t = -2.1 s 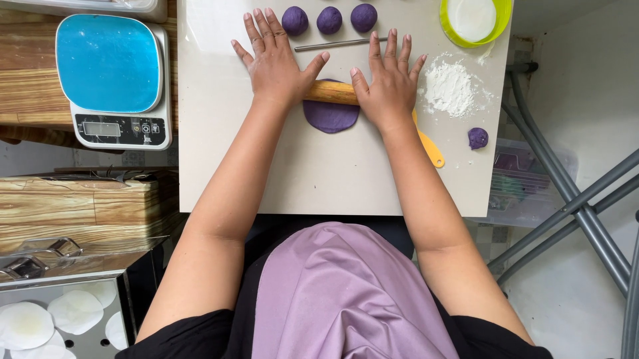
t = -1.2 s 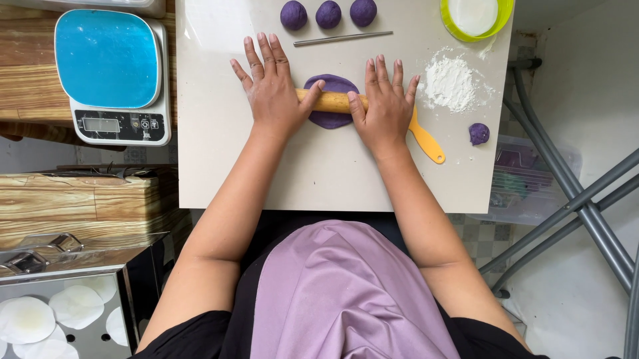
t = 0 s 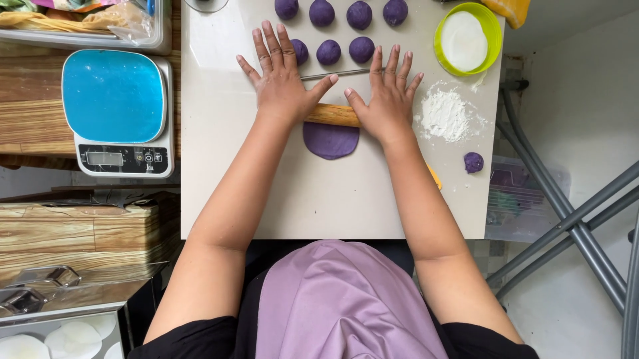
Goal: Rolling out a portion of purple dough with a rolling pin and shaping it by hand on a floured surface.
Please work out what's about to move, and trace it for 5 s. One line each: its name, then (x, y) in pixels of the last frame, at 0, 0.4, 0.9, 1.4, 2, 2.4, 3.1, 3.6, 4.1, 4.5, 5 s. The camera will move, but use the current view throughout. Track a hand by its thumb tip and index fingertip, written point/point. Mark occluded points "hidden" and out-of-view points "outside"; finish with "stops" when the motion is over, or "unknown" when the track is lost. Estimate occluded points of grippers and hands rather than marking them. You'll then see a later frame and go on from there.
wooden rolling pin: (333, 115) (334, 110) (334, 119) (332, 142) (332, 148) (332, 126) (333, 119) (332, 131) (331, 144) (331, 153) (336, 156)
left hand: (339, 75)/(279, 26) (340, 61)/(273, 14) (338, 83)/(276, 32) (327, 138)/(285, 91) (323, 151)/(285, 105) (329, 101)/(285, 52) (331, 86)/(275, 38) (326, 108)/(280, 63) (324, 140)/(284, 97) (322, 161)/(280, 118) (318, 148)/(290, 111)
right hand: (347, 89)/(380, 48) (345, 85)/(386, 38) (348, 97)/(381, 57) (343, 143)/(362, 109) (335, 158)/(364, 118) (339, 109)/(365, 72) (339, 97)/(372, 53) (341, 118)/(364, 80) (336, 151)/(360, 112) (335, 169)/(362, 131) (358, 149)/(371, 122)

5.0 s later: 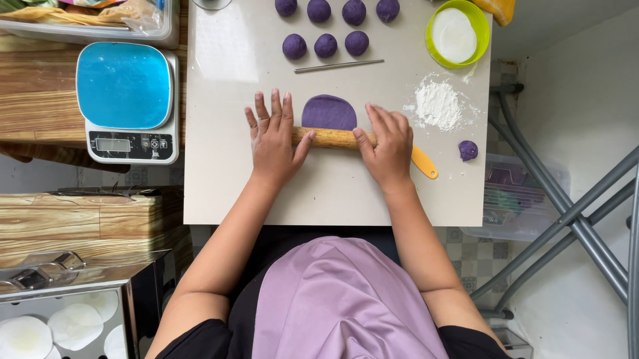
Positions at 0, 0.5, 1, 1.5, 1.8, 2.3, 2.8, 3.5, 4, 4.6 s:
wooden rolling pin: (332, 139) (335, 115) (338, 99) (338, 104) (336, 107) (335, 116) (333, 130) (330, 148) stops
left hand: (316, 133)/(289, 95) (332, 84)/(291, 38) (333, 42)/(283, 3) (325, 43)/(272, 11) (326, 56)/(272, 22) (329, 78)/(278, 37) (327, 112)/(280, 72) (322, 149)/(278, 109) (323, 153)/(280, 109) (308, 157)/(290, 133)
right hand: (354, 129)/(366, 105) (358, 82)/(384, 48) (361, 49)/(390, 7) (358, 62)/(392, 19) (356, 70)/(389, 29) (353, 85)/(385, 46) (350, 112)/(374, 79) (345, 150)/(364, 117) (344, 148)/(364, 117) (341, 157)/(360, 141)

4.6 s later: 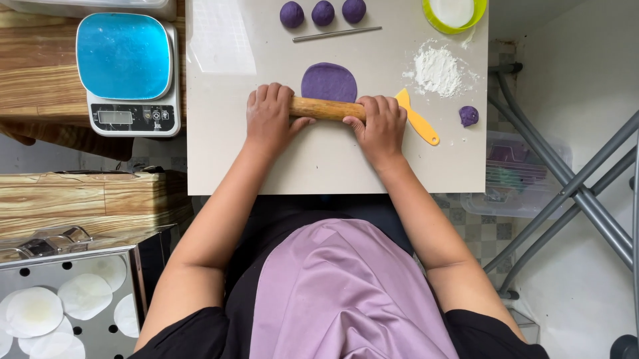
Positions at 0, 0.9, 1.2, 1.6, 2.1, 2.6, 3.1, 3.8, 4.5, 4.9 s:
wooden rolling pin: (329, 110) (331, 84) (330, 92) (327, 105) (324, 118) (324, 86) (329, 85) (323, 105) (326, 88) (328, 64)
left hand: (309, 125)/(290, 100) (323, 42)/(281, 5) (319, 61)/(276, 29) (315, 92)/(281, 63) (318, 127)/(288, 103) (323, 89)/(291, 72) (322, 51)/(281, 9) (319, 108)/(280, 65) (321, 65)/(284, 21) (323, 9)/outside
right hand: (342, 120)/(360, 105) (336, 51)/(360, 4) (335, 69)/(359, 26) (335, 95)/(351, 60) (328, 130)/(345, 103) (328, 100)/(345, 79) (336, 50)/(356, 13) (328, 101)/(341, 66) (340, 71)/(358, 38) (342, 26)/outside

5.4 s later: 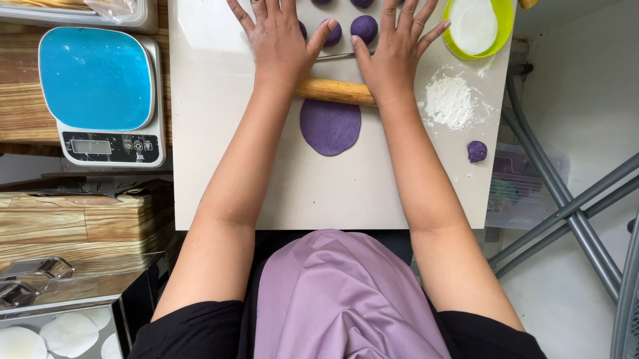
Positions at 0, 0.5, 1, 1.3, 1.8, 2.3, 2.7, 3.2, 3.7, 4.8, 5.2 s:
wooden rolling pin: (335, 92) (333, 111) (328, 135) (327, 138) (338, 112) (336, 102) (416, 41) (427, 44) (414, 39) (407, 50) (407, 50)
flat purple dough disc: (330, 123) (332, 129) (329, 144) (328, 146) (332, 134) (332, 133) (330, 131) (331, 131) (332, 132) (327, 143) (330, 169)
left hand: (338, 20)/outside (335, 62)/(271, 10) (328, 120)/(273, 67) (324, 129)/(280, 79) (324, 77)/(302, 39) (344, 96)/(324, 54) (345, 106)/(336, 64) (338, 105)/(341, 94) (338, 108)/(337, 107) (320, 124)/(321, 122) (329, 147)/(330, 141)
right hand: (354, 37)/outside (341, 77)/(389, 33) (338, 142)/(371, 87) (339, 152)/(363, 99) (354, 126)/(369, 112) (344, 123)/(366, 104) (402, 103)/(416, 87) (404, 96)/(431, 72) (399, 93)/(420, 67) (343, 132)/(342, 126) (350, 162)/(346, 157)

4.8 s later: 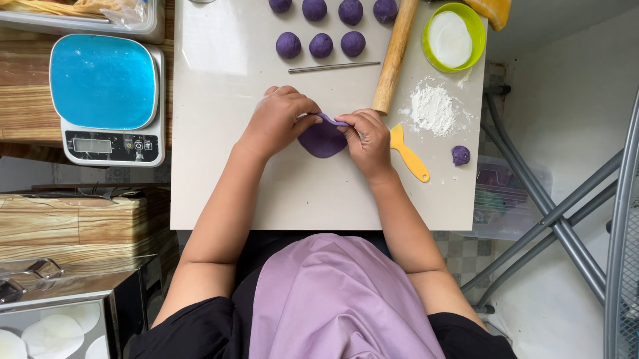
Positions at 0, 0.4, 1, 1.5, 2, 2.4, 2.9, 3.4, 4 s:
flat purple dough disc: (323, 136) (327, 153) (284, 149) (293, 149) (306, 160) stops
left hand: (316, 118)/(317, 116) (325, 132)/(326, 127) (261, 146)/(244, 124) (285, 144)/(288, 138) (291, 148)/(281, 121) (309, 168)/(283, 134) (289, 175)/(283, 140) (295, 175)/(282, 141) (303, 177)/(278, 140)
right hand: (338, 125)/(337, 120) (345, 145)/(342, 140) (298, 174)/(298, 144) (292, 135)/(294, 113) (356, 128)/(366, 109) (380, 119)/(409, 101) (286, 172)/(287, 139) (286, 164)/(288, 134) (394, 110)/(429, 93)

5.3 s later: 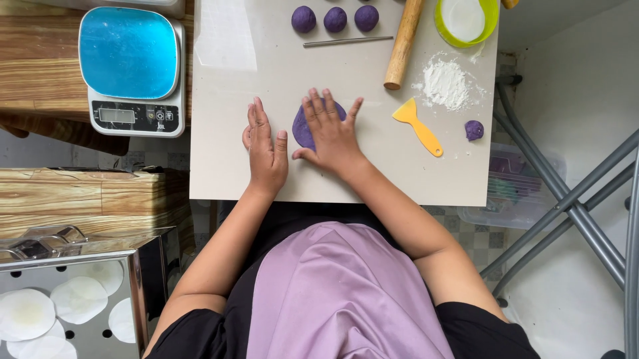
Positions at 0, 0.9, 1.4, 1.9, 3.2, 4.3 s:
left hand: (283, 132)/(259, 102) (285, 132)/(262, 102) (286, 130)/(261, 101) (287, 131)/(264, 101) (299, 133)/(283, 104) (297, 134)/(280, 103)
right hand: (289, 157)/(303, 100) (413, 102)/(445, 86) (422, 104)/(451, 72) (295, 164)/(306, 111) (413, 102)/(444, 79) (314, 169)/(319, 122)

